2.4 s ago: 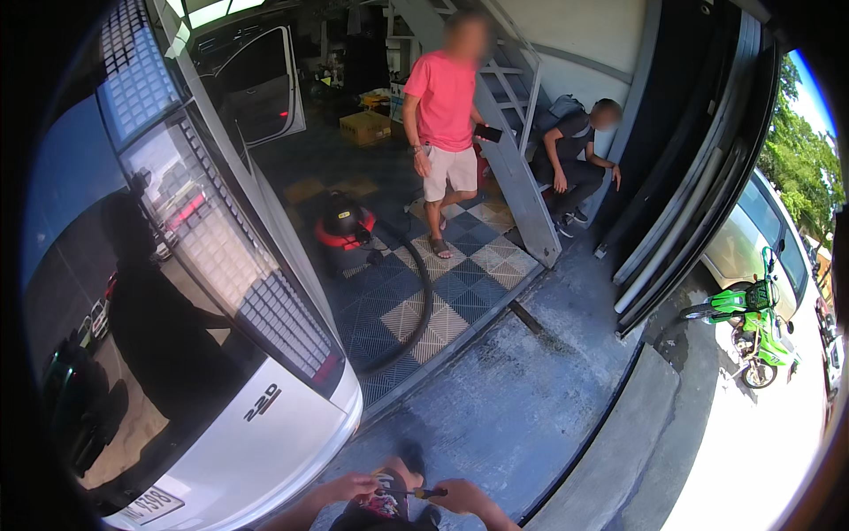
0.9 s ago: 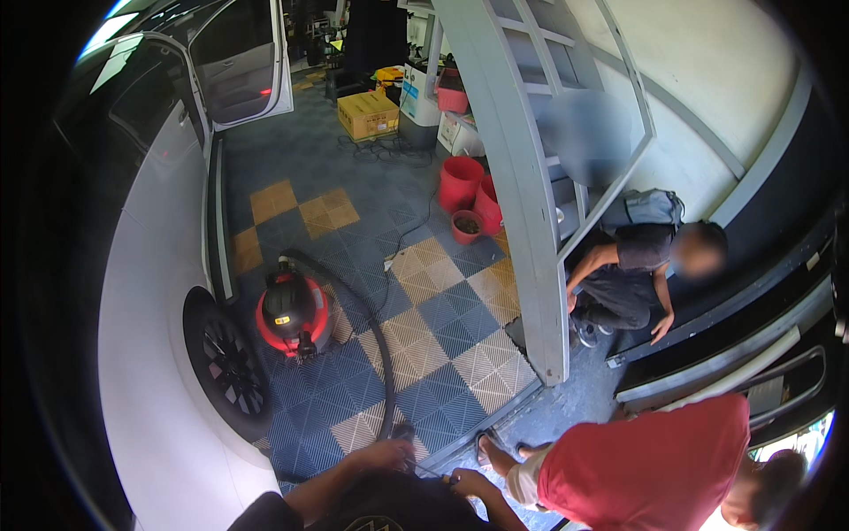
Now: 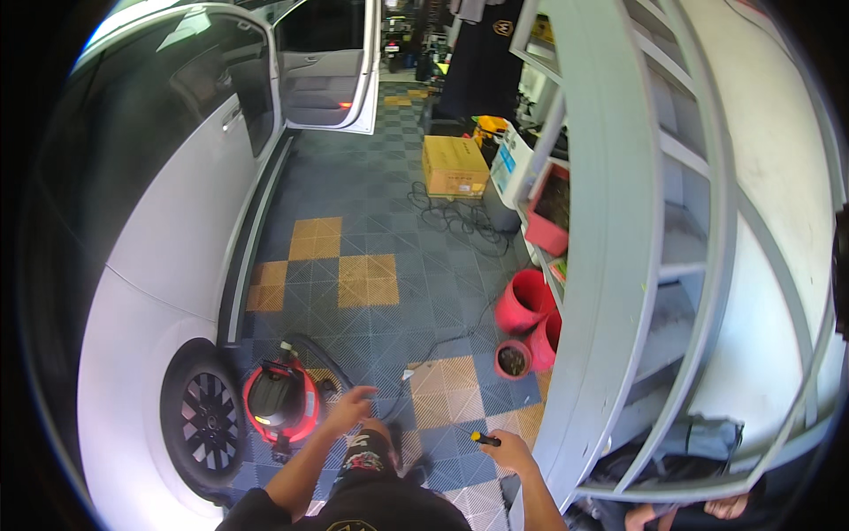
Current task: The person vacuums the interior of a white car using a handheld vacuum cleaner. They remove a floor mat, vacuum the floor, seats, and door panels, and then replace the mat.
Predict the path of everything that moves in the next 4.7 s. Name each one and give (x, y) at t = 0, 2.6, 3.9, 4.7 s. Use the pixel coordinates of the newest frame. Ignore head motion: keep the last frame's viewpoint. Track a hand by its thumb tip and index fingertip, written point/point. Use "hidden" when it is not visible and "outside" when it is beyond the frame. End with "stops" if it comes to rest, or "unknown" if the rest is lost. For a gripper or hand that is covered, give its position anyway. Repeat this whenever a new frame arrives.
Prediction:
left hand: (365, 411)/(373, 396) (314, 173)/(314, 179) (383, 183)/(380, 194) (324, 209)/(326, 216)
right hand: (478, 450)/(485, 441) (460, 52)/(462, 51) (393, 152)/(397, 156) (326, 128)/(327, 134)

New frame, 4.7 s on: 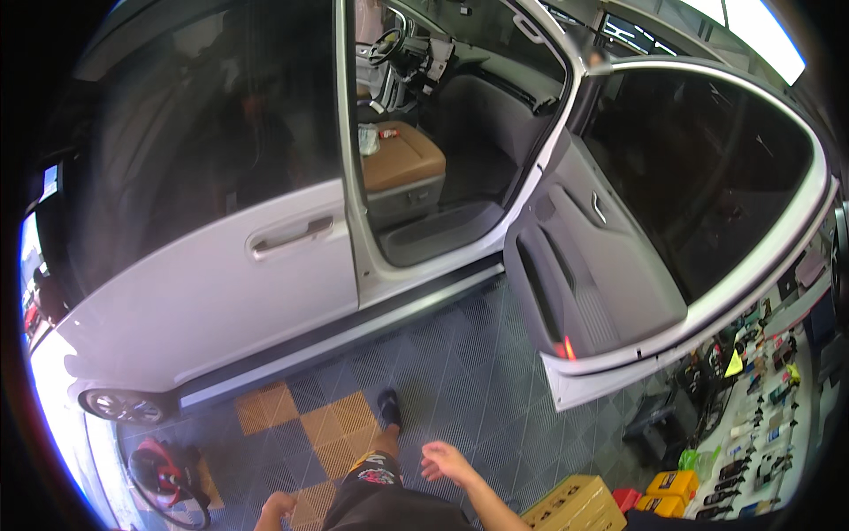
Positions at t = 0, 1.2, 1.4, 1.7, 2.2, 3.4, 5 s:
grey carpet floor mat: hidden (454, 176) (454, 176) (448, 175) (464, 156) (537, 368) (603, 493)
left hand: (295, 504)/(292, 506) (398, 164)/(389, 160) (399, 169)/(395, 166) (396, 170)/(393, 165) (397, 170)/(394, 165) (389, 286)/(395, 279) (494, 415)/(479, 427)
right hand: (422, 451)/(420, 452) (455, 211)/(452, 215) (449, 205)/(448, 213) (442, 195)/(437, 201) (472, 184)/(469, 182) (533, 391)/(530, 393) (532, 490)/(531, 502)

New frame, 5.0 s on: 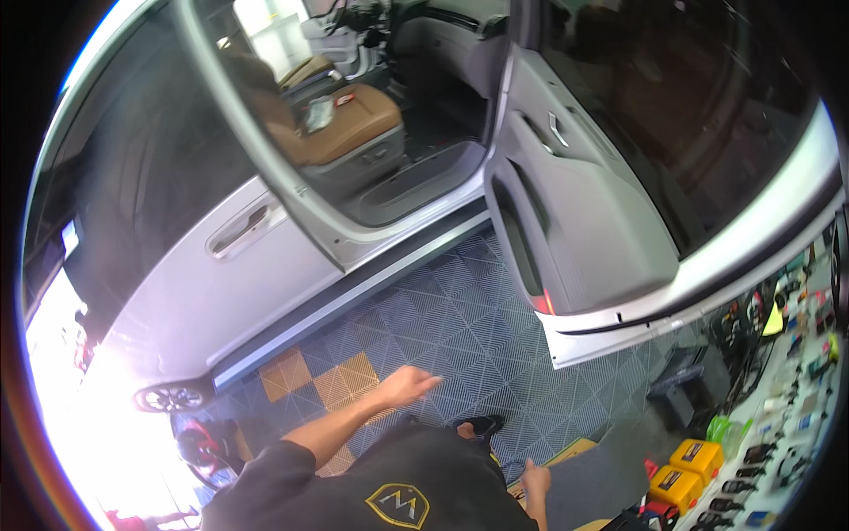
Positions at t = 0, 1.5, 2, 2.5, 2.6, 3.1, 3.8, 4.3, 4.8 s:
red and black vacuum cleaner: (203, 446) (203, 446) (203, 446) (203, 446) (203, 446) (214, 440) (279, 454) (298, 449) (298, 449)
black vacuum hose with nozzle: hidden (223, 476) (223, 476) (223, 476) (223, 476) (223, 476) (349, 466) (332, 505) (343, 463)
left hand: (438, 384)/(425, 395) (118, 471)/(97, 445) (249, 467)/(258, 472) (232, 467)/(233, 470) (228, 453)/(220, 453) (228, 441)/(232, 448) (295, 439)/(301, 448) (287, 508)/(299, 521) (292, 503)/(297, 498)
right hand: (528, 462)/(527, 475) (286, 340)/(291, 335) (314, 239)/(316, 219) (278, 368)/(279, 356) (275, 423)/(278, 410) (258, 463)/(265, 461) (318, 476)/(319, 473) (300, 467)/(296, 458) (330, 515)/(321, 519)

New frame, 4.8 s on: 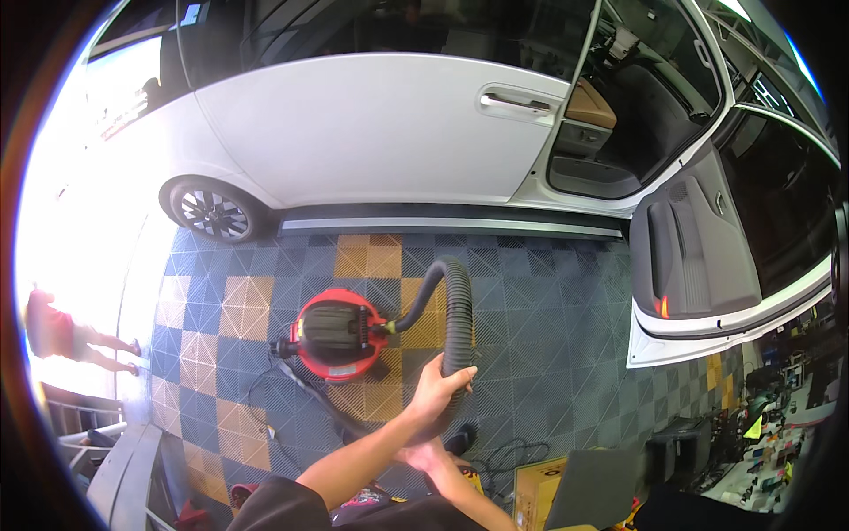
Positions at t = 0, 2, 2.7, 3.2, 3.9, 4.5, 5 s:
black vacuum hose with nozzle: (456, 358) hidden (650, 257) (636, 252) (590, 228) (591, 222) (561, 246)
white sliding car door: (391, 93) (391, 93) (396, 123) (388, 140) stops
left hand: (475, 371)/(468, 369) (549, 130)/(539, 122) (512, 133)/(507, 131) (525, 137)/(518, 124) (425, 287)/(425, 293) (570, 159)/(576, 167) (541, 188)/(545, 202)

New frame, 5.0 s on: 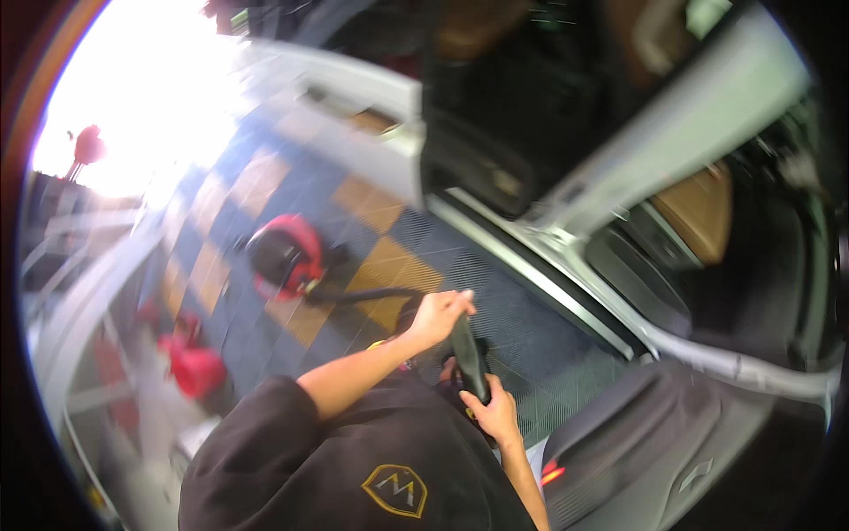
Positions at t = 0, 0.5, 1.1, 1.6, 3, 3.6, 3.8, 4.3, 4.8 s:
red and black vacuum cleaner: (284, 256) (285, 256) (287, 256) (300, 264) stops
black vacuum hose with nozzle: (470, 358) (533, 388) (480, 364) (472, 372) (650, 345) (688, 327) (692, 331) (685, 307) (684, 271)
left hand: (469, 297)/(469, 313) (317, 285)/(297, 278) (305, 277)/(293, 272) (340, 280)/(333, 274) (673, 313)/(668, 313) (725, 217)/(725, 213) (725, 218)/(721, 216) stops
right hand: (465, 396)/(482, 378) (529, 412)/(544, 405) (467, 384)/(493, 386) (456, 393)/(484, 391) (639, 360)/(635, 356) (682, 321)/(677, 327) (684, 329)/(682, 334) (686, 316)/(684, 320) (683, 279)/(682, 283)

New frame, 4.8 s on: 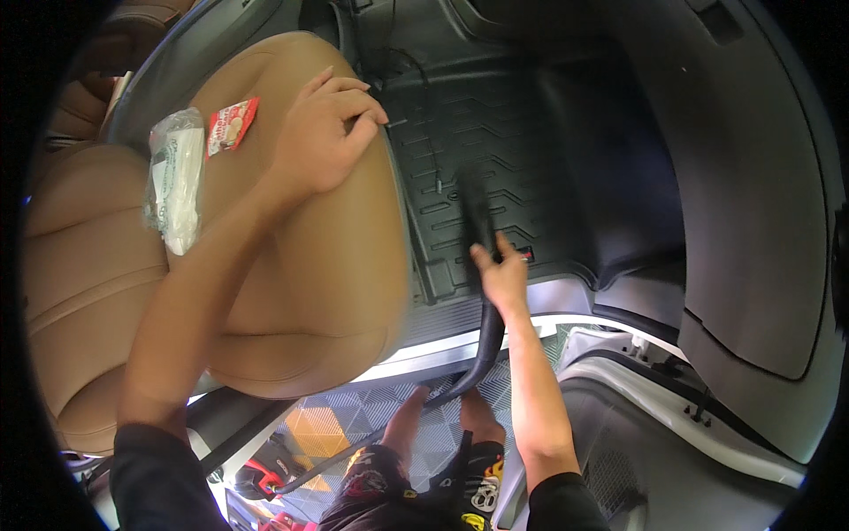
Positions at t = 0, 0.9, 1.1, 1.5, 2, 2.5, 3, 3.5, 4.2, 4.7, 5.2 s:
black vacuum hose with nozzle: (479, 223) (442, 112) (422, 121) (409, 90) (465, 134) (435, 197) (572, 267) (491, 326) (508, 379) (455, 295) (526, 199)
black rubber floor liner: (517, 173) (517, 173) (517, 173) (517, 173) (517, 173) (517, 173) (517, 173) (497, 178) (536, 168) hidden hidden
left hand: (371, 115)/(376, 118) (367, 147)/(383, 140) (367, 150)/(379, 143) (370, 153)/(382, 144) (364, 157)/(377, 149) (361, 146)/(376, 141) (364, 113)/(368, 113) (434, 298)/(433, 301) (528, 224)/(516, 251) (582, 83)/(565, 73) outside
right hand: (481, 250)/(499, 237) (440, 131)/(456, 124) (427, 140)/(448, 128) (414, 116)/(435, 101) (456, 145)/(477, 138) (442, 231)/(462, 206) (556, 299)/(562, 297) (471, 363)/(493, 344) (499, 415)/(511, 394) (444, 328)/(461, 314) (513, 209)/(531, 214)

